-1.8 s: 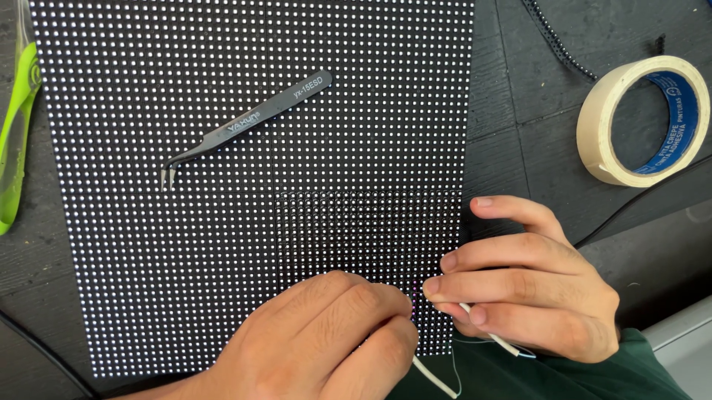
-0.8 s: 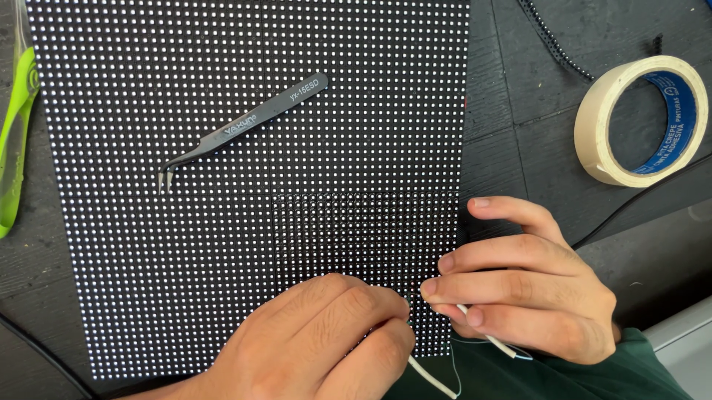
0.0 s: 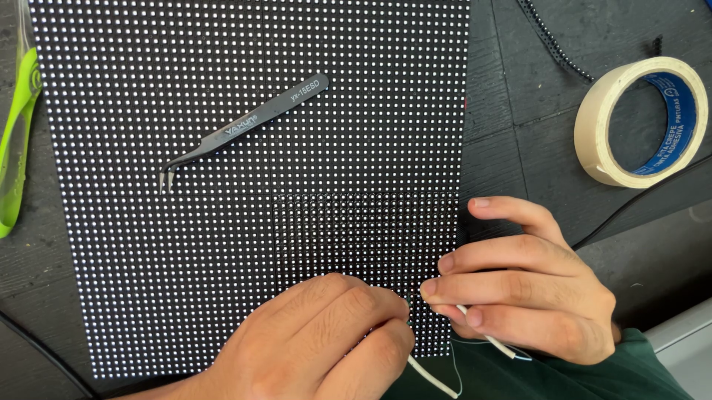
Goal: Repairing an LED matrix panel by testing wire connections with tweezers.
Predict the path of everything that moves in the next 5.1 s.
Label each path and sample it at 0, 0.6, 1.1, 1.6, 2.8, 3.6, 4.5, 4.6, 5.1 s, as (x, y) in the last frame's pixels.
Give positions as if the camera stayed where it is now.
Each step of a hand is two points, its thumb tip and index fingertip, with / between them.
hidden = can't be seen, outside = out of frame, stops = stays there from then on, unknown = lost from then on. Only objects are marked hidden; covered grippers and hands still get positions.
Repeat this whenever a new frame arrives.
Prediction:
right hand: (445, 315)/(464, 314) (445, 316)/(466, 315) (445, 315)/(466, 315) (446, 313)/(464, 313) (448, 316)/(467, 314) (443, 313)/(465, 315) (440, 311)/(463, 318) (440, 310)/(463, 319) (442, 311)/(475, 327)

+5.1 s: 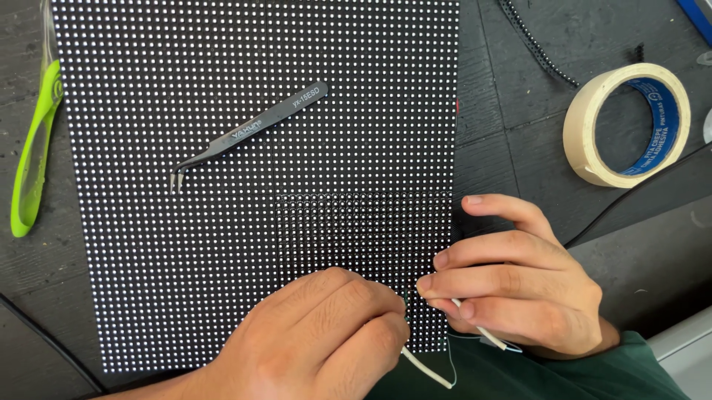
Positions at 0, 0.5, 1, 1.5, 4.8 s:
thin jumper wire with two white-sleeved probes: (449, 354) (463, 368) (474, 372) (480, 388) (552, 355)
left hand: (384, 305)/(390, 334) (406, 328)/(396, 341) (414, 332)/(404, 343) (426, 358)/(412, 353) unknown
right hand: (433, 301)/(462, 313) (442, 306)/(477, 316) (449, 308)/(482, 317) (445, 313)/(479, 325) (533, 331)/(551, 322)

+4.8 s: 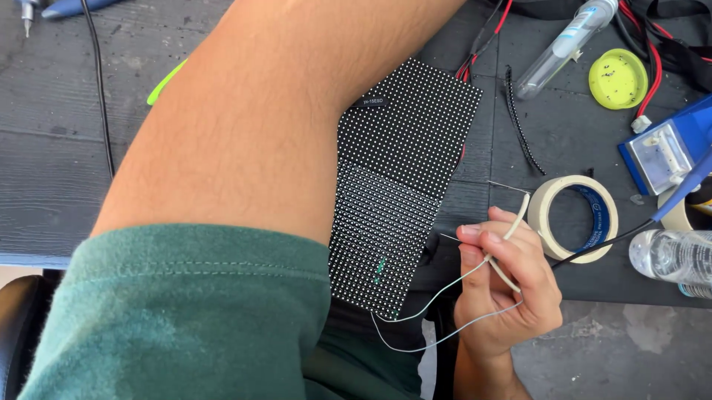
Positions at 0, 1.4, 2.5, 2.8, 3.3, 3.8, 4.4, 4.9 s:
thin jumper wire with two white-sleeved probes: (481, 267) (483, 264) (427, 250) (410, 232) (419, 240) (430, 242) stops
right hand: (473, 248)/(486, 241) (482, 244)/(490, 239) (419, 245)/(440, 221) (423, 242)/(443, 222) (419, 242)/(438, 224) stops

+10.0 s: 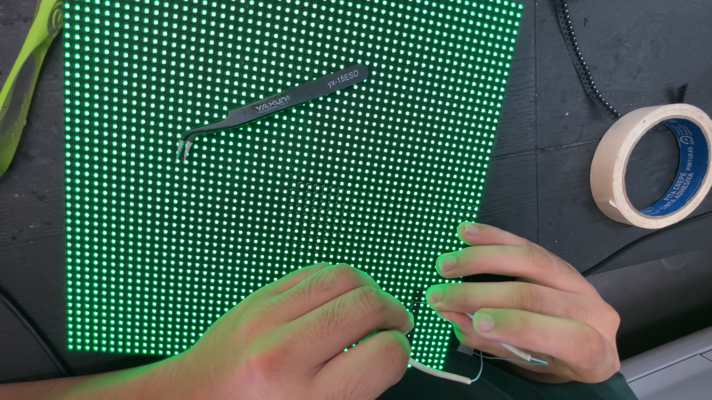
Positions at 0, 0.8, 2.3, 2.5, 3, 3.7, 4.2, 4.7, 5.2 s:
left hand: (396, 323)/(379, 355) (396, 322)/(376, 355) (390, 313)/(369, 357) (391, 314)/(369, 358) (392, 315)/(369, 357) (390, 320)/(365, 361) stops

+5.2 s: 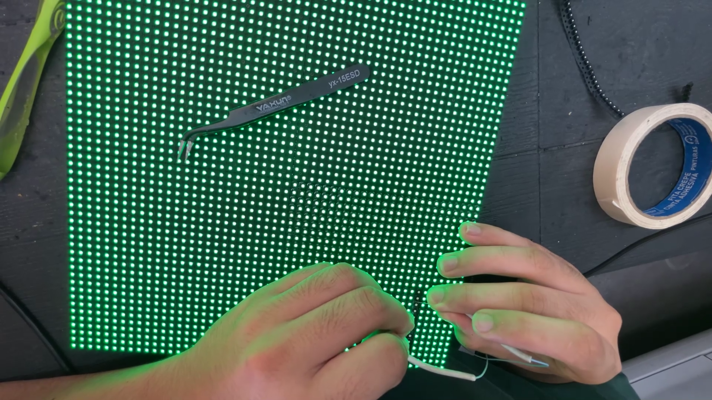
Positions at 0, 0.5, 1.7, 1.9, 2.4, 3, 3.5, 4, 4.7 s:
thin jumper wire with two white-sleeved probes: (487, 361) (486, 361) (486, 361) (486, 360) (487, 359) (482, 369) (480, 386) stops
left hand: (393, 324)/(366, 363) (394, 324)/(367, 363) (391, 325)/(363, 363) (393, 324)/(365, 362) (392, 321)/(363, 361) (388, 324)/(361, 366) (389, 342)/(362, 377) (386, 345)/(364, 378) (388, 349)/(365, 378)
right hand: (456, 334)/(485, 320) (456, 335)/(482, 318) (457, 335)/(481, 319) (455, 335)/(483, 320) (453, 330)/(484, 317) (452, 333)/(476, 325) (457, 339)/(474, 334) (462, 345)/(475, 339) (460, 341)/(479, 339)

